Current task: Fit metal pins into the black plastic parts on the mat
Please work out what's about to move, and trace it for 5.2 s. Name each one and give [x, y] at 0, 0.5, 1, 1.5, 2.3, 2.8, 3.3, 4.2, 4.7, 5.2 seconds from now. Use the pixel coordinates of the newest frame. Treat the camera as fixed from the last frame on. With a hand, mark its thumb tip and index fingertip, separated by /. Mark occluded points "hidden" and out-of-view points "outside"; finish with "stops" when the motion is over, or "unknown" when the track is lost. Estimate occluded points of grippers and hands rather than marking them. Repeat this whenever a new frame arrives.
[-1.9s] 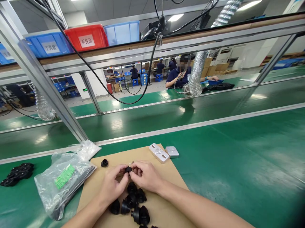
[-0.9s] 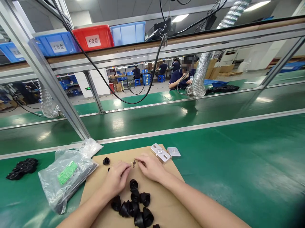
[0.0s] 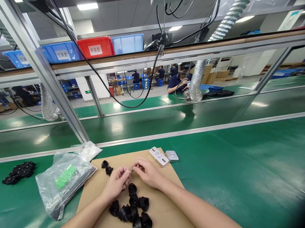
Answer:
black plastic part: [109, 170] [109, 170] [109, 170] [115, 170] [124, 170] [127, 171] [128, 169] [129, 167] [128, 171] [122, 190]
small metal pin: [132, 170] [129, 171] [127, 170] [131, 174] [128, 176] [130, 168] hidden hidden hidden hidden
left hand: [131, 169]/[128, 177] [131, 168]/[127, 176] [128, 167]/[125, 175] [121, 167]/[120, 171] [126, 166]/[126, 165] [127, 168]/[128, 166] [129, 172]/[129, 165] [130, 172]/[130, 169] [128, 174]/[129, 173] [111, 164]/[112, 164]
right hand: [135, 167]/[135, 170] [131, 169]/[129, 173] [131, 173]/[126, 173] [134, 173]/[132, 176] [132, 175]/[131, 180] [133, 171]/[131, 174] [134, 171]/[134, 175] [132, 172]/[131, 172] [132, 174]/[134, 177] [141, 167]/[135, 166]

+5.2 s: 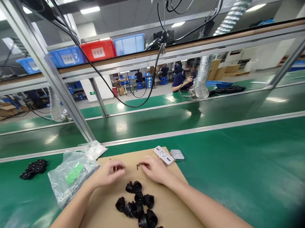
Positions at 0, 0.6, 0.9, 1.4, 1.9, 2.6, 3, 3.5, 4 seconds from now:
small metal pin: hidden hidden hidden hidden [137, 164] [133, 167] stops
left hand: [116, 161]/[117, 162] [95, 150]/[97, 151] [96, 149]/[95, 155] [92, 149]/[94, 150] [133, 170]/[133, 170] [132, 168]/[132, 166] [133, 169]/[132, 165] [133, 171]/[131, 166] [133, 172]/[130, 166]
right hand: [145, 165]/[139, 164] [143, 167]/[139, 168] [143, 167]/[139, 166] [142, 165]/[141, 167] [139, 164]/[140, 166] [135, 167]/[134, 169] [135, 167]/[134, 170] [135, 171]/[131, 173] [135, 172]/[131, 172]

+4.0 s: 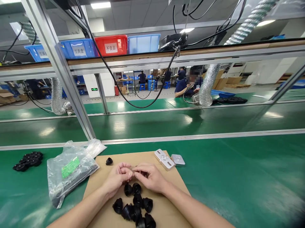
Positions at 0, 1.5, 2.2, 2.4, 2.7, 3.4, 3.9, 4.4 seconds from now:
black plastic part: [109, 161] [132, 172] [132, 171] [132, 169] [132, 170] [133, 170] [128, 170] [131, 183]
left hand: [134, 174]/[130, 167] [132, 177]/[133, 160] [132, 176]/[131, 156] [132, 174]/[129, 154] [132, 172]/[130, 154] [130, 173]/[133, 171] [127, 170]/[130, 170] [128, 165]/[128, 173]
right hand: [136, 173]/[132, 174] [137, 173]/[134, 177] [137, 173]/[136, 174] [137, 173]/[135, 170] [136, 173]/[135, 172] [136, 174]/[137, 174] [140, 166]/[137, 164] [140, 168]/[136, 169]

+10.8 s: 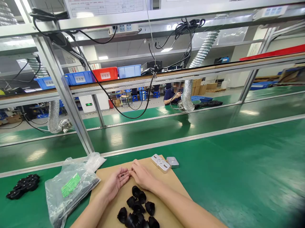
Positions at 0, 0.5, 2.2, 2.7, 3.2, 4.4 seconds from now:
large plastic bag with green label: [70, 188] [70, 188] [76, 186] [75, 188] [60, 176] [73, 174]
left hand: [123, 168]/[126, 169] [116, 165]/[119, 165] [80, 154]/[71, 162] [74, 152]/[68, 162] [66, 143]/[58, 153] [98, 156]/[96, 155]
right hand: [131, 171]/[132, 173] [127, 182]/[127, 182] unknown

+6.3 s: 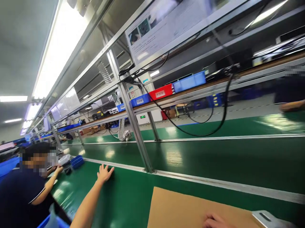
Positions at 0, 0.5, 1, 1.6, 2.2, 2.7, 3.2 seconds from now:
pile of black plastic parts: outside outside outside outside [191, 215] [204, 212] [204, 212]
cluster of round black caps: [105, 177] [120, 173] [137, 187] [141, 187] stops
slotted metal fixture: [267, 221] [267, 221] [267, 221] outside outside outside outside
brown cardboard mat: [193, 212] [193, 212] [193, 212] [193, 212] [193, 212] [193, 212] outside
left hand: [113, 168]/[109, 166] [122, 172]/[122, 169] [157, 195]/[155, 183] outside outside unknown

